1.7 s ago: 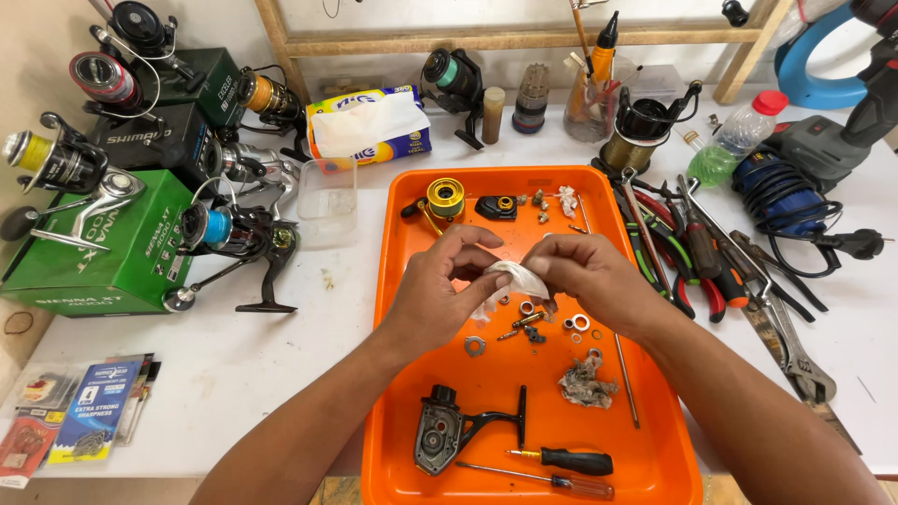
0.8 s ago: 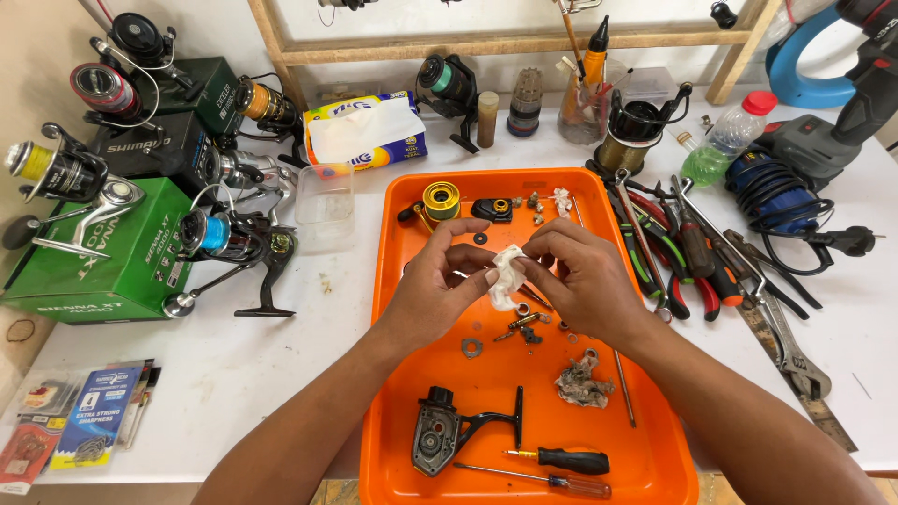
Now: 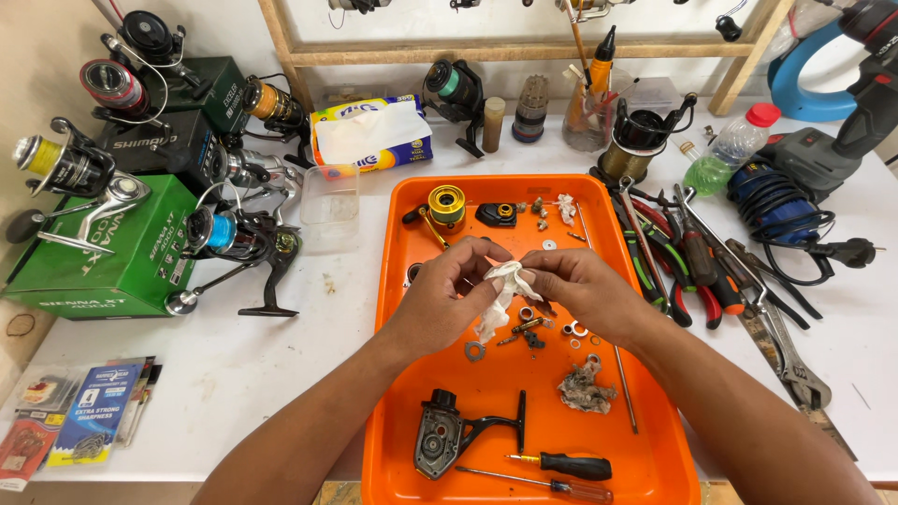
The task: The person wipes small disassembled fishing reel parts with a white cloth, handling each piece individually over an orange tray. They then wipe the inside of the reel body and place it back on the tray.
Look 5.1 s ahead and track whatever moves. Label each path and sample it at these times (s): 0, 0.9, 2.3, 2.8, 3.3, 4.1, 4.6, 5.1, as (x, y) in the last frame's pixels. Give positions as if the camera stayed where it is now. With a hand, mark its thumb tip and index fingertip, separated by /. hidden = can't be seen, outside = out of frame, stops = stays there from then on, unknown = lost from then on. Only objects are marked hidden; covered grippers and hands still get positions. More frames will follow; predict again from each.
white cloth: (504, 290) (502, 287) (507, 291) (500, 294) (502, 294) (495, 297) (494, 298) (489, 302)
left hand: (501, 285)/(506, 259) (502, 290)/(497, 273) (510, 293)/(514, 277) (501, 290)/(499, 264) (499, 289)/(496, 272) (499, 289)/(495, 287) (499, 296)/(499, 282) (503, 278)/(505, 278)

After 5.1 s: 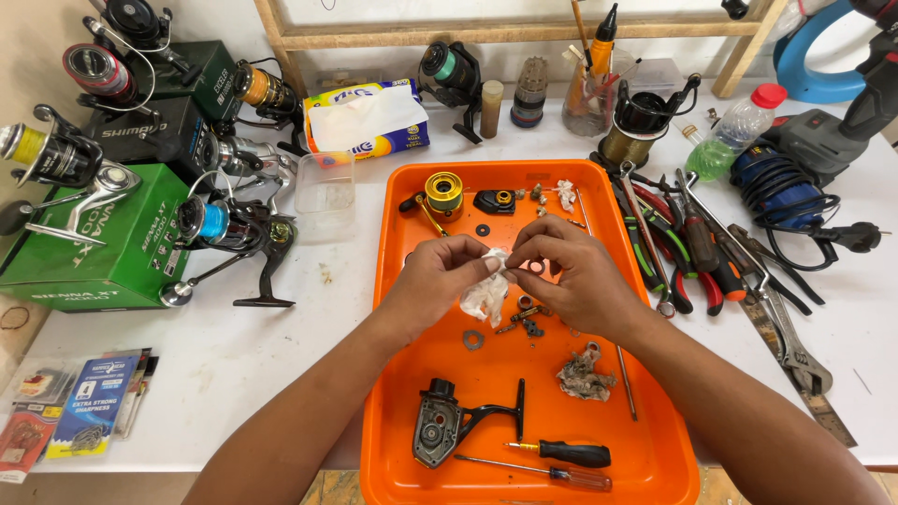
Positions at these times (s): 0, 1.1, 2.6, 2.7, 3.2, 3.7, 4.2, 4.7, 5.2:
white cloth: (487, 290) (471, 254) (450, 239) stops
left hand: (501, 265)/(502, 266) (463, 236)/(459, 214) (441, 225)/(436, 204) (441, 226)/(436, 203) (441, 225)/(436, 204) (443, 227)/(437, 204) (429, 221)/(424, 198) stops
right hand: (512, 271)/(509, 265) (517, 253)/(519, 246) (497, 238)/(503, 233) (497, 239)/(504, 235) (499, 242)/(495, 242) (499, 243)/(498, 241) (492, 317)/(485, 311) stops

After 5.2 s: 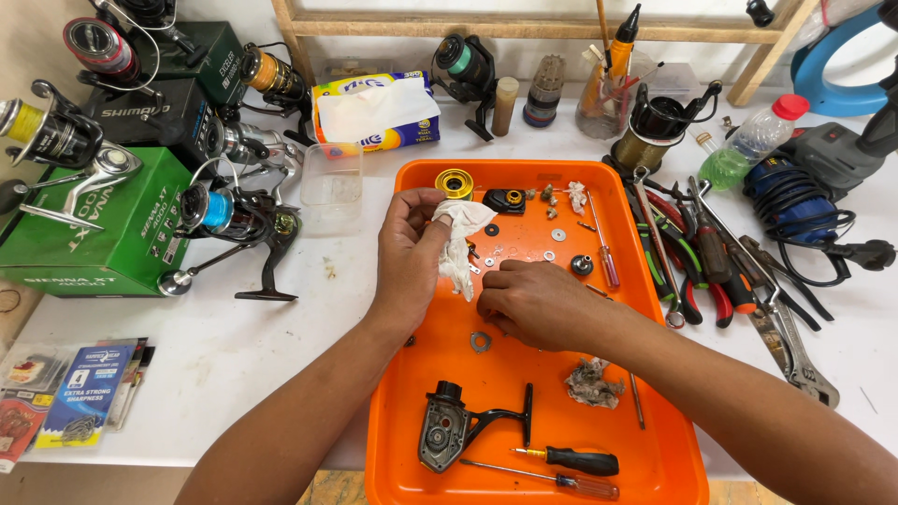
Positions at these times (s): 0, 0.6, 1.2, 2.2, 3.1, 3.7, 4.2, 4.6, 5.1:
white cloth: (460, 237) (475, 245) (472, 241) (487, 256) (494, 259) (506, 273) (516, 264) (510, 277) (513, 281)
left hand: (449, 221)/(444, 197) (463, 226)/(456, 202) (461, 225)/(455, 202) (488, 248)/(482, 219) (495, 244)/(481, 214) (503, 259)/(500, 210) (493, 248)/(485, 201) (499, 255)/(497, 210) (516, 280)/(511, 230)
right hand: (495, 319)/(496, 312) (498, 319)/(505, 313) (493, 321)/(487, 316) (509, 251)/(508, 240) (533, 242)/(525, 228) (518, 256)/(530, 243) (533, 245)/(533, 237) (526, 259)/(527, 256) (524, 261)/(529, 260)

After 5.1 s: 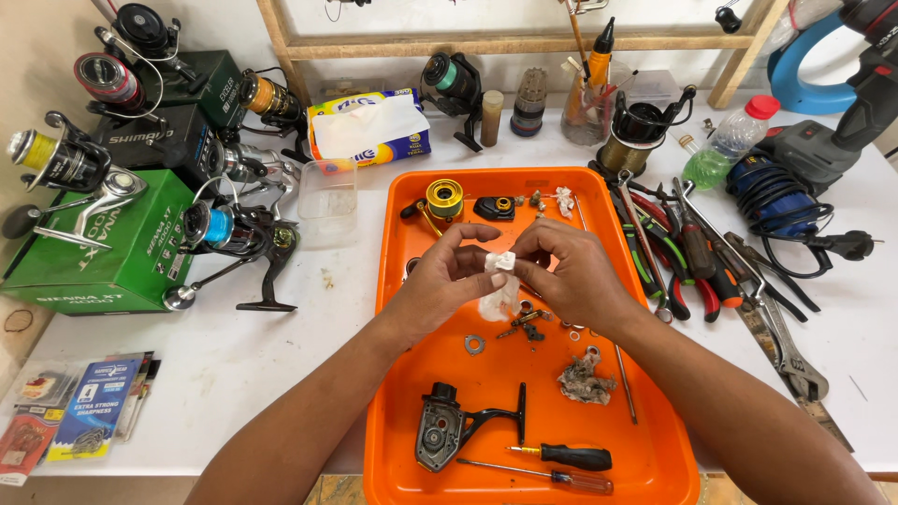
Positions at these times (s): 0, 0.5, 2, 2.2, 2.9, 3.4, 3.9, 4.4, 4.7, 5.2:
white cloth: (500, 283) (497, 285) (486, 283) (486, 284) (449, 232) (450, 238) (451, 234) (482, 260) (495, 267) (482, 253)
thin metal shim washer: hidden hidden hidden (501, 257) (512, 241) hidden hidden hidden hidden hidden
left hand: (502, 282)/(497, 234) (497, 277)/(493, 234) (503, 270)/(498, 260) (500, 264)/(500, 259) (440, 213)/(446, 220) (440, 219)/(443, 228) (439, 221)/(443, 223) (483, 252)/(476, 248) (490, 260)/(484, 254) (471, 250)/(471, 241)
right hand: (509, 264)/(514, 262) (508, 252)/(505, 259) (510, 262)/(505, 247) (505, 261)/(504, 253) (519, 242)/(515, 234) (499, 239)/(499, 241) (492, 230)/(501, 237) (492, 246)/(491, 257) (519, 262)/(515, 260) (565, 317)/(561, 312)

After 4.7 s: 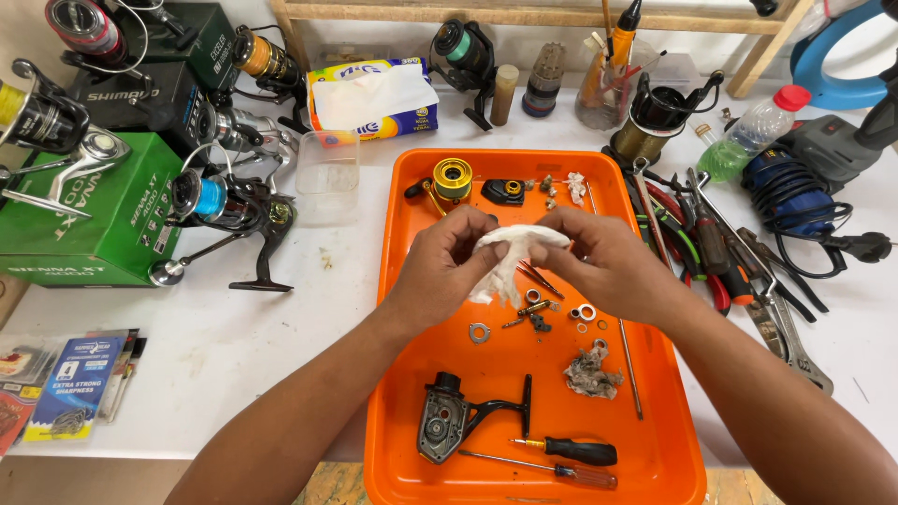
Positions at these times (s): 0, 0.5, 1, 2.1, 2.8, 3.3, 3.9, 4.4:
white cloth: (509, 255) (495, 240) (495, 242) (496, 246) (497, 245) (501, 252) (518, 245) (509, 247)
small metal ring: (554, 306) hidden hidden hidden hidden (523, 252) hidden hidden
left hand: (505, 248)/(499, 240) (484, 236)/(484, 226) (485, 238)/(485, 228) (487, 240)/(488, 232) (488, 240)/(489, 231) (495, 250)/(496, 234) (510, 273)/(507, 230) (489, 239)/(510, 222)
right hand: (536, 251)/(531, 248) (576, 309)/(572, 304) (556, 309)/(553, 304) (566, 306)/(560, 303) (569, 303)/(567, 303) (530, 261)/(532, 253) (537, 223)/(541, 214) (521, 272)/(521, 281)

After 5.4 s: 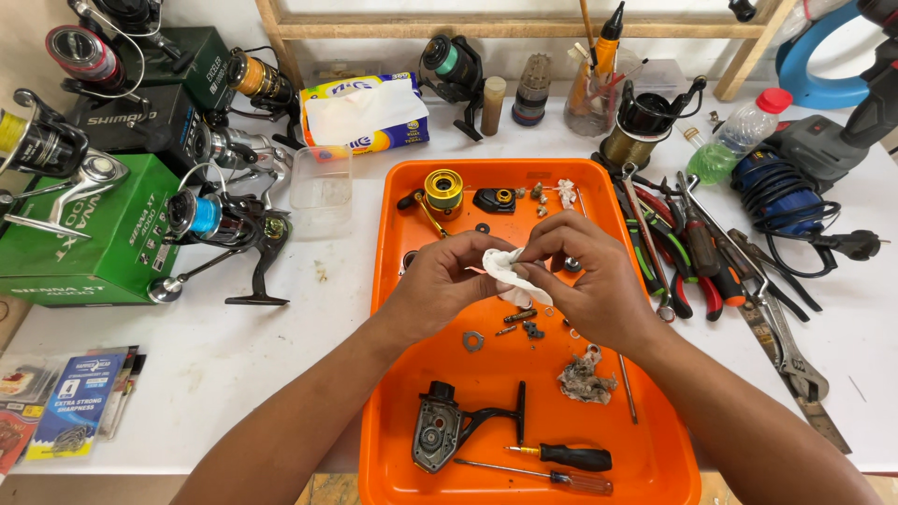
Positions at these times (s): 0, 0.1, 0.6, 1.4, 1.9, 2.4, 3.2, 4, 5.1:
left hand: (512, 284)/(515, 250) (515, 283)/(516, 254) (512, 273)/(507, 251) (498, 262)/(498, 252) (496, 262)/(497, 258) (487, 254)/(490, 256) (504, 269)/(509, 258) (509, 262)/(513, 235) (494, 274)/(500, 234)
right hand: (519, 264)/(522, 257) (520, 266)/(518, 261) (528, 259)/(510, 255) (522, 267)/(527, 245) (516, 286)/(518, 281) (525, 286)/(529, 271) (531, 276)/(530, 261) (515, 284)/(516, 281) (553, 263)/(549, 256)

